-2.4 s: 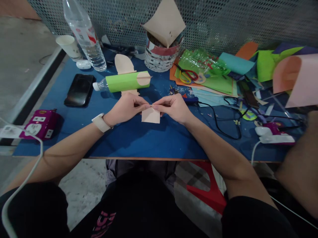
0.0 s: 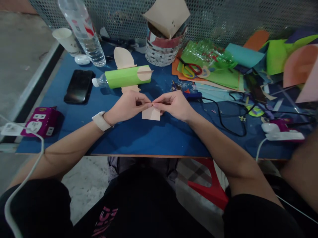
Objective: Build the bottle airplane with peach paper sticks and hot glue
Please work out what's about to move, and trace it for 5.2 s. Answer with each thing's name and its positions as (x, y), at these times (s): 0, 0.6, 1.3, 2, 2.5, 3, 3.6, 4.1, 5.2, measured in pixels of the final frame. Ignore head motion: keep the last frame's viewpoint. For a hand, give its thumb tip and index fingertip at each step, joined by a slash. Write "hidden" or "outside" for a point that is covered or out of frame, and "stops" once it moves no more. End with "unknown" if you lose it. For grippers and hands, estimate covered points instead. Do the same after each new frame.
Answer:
left hand: (154, 104)/(151, 109) (153, 104)/(151, 109) (152, 105)/(150, 107) (152, 104)/(152, 105) (152, 105)/(152, 107) (154, 103)/(153, 104) (153, 102)/(152, 103) stops

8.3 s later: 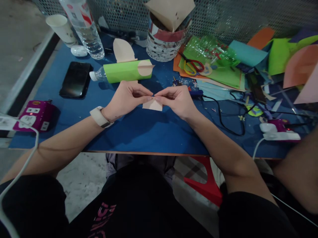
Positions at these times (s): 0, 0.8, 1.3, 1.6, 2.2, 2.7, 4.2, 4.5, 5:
small peach paper piece: (153, 104) (154, 103) (153, 102) (153, 101) (154, 99) (154, 97) (152, 103) (153, 107) (153, 113)
left hand: (154, 98)/(153, 97) (155, 97)/(153, 97) (155, 97)/(153, 98) (154, 97)/(152, 98) (156, 97)/(154, 98) (156, 98)/(153, 96) (156, 102)/(153, 101) (156, 106)/(152, 101) (161, 113)/(156, 106)
right hand: (152, 100)/(154, 98) (153, 99)/(154, 97) (153, 99)/(154, 97) (152, 100)/(154, 97) (154, 99)/(154, 96) (153, 98)/(155, 96) (152, 100)/(153, 99) (152, 103)/(155, 101) (153, 110)/(154, 109)

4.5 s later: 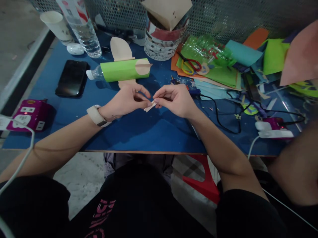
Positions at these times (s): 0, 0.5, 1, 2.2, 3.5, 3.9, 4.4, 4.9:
small peach paper piece: (151, 106) (151, 112) (150, 113) (152, 106) (147, 96) stops
blue hot glue gun: (191, 92) (191, 92) (191, 92) (191, 92) (190, 78) (193, 76) (202, 73) (213, 65)
left hand: (154, 105)/(150, 100) (158, 112)/(154, 105) (157, 113)/(154, 105) (156, 107)/(151, 101) (152, 96)/(149, 94) stops
right hand: (150, 102)/(153, 100) (151, 109)/(152, 107) (150, 110)/(151, 109) (168, 94)/(166, 88) (181, 82)/(187, 91) (183, 80)/(189, 86) (190, 82)/(199, 89) (201, 73)/(203, 83)

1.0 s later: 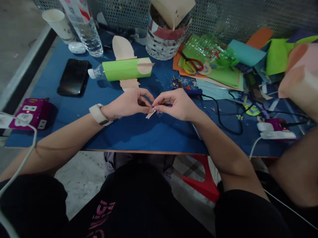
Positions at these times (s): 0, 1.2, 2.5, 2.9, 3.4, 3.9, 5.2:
small peach paper piece: (152, 112) (153, 106) (149, 96) stops
blue hot glue gun: (192, 93) (192, 93) (192, 78) (195, 76) (205, 73) (216, 65) (205, 72)
left hand: (159, 113)/(155, 105) (158, 107)/(153, 101) (154, 95)/(151, 93) (155, 96)/(151, 94) stops
right hand: (152, 110)/(153, 109) (170, 94)/(168, 88) (183, 82)/(189, 91) (185, 80)/(191, 86) (192, 82)/(201, 90) (203, 73)/(205, 83) (196, 76)/(201, 87)

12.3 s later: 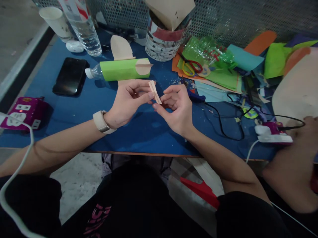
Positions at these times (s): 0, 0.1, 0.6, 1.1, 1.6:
right hand: (148, 107)/(162, 91) (151, 104)/(164, 88) (157, 97)/(162, 97) (155, 100)/(159, 96) (156, 101)/(159, 99)

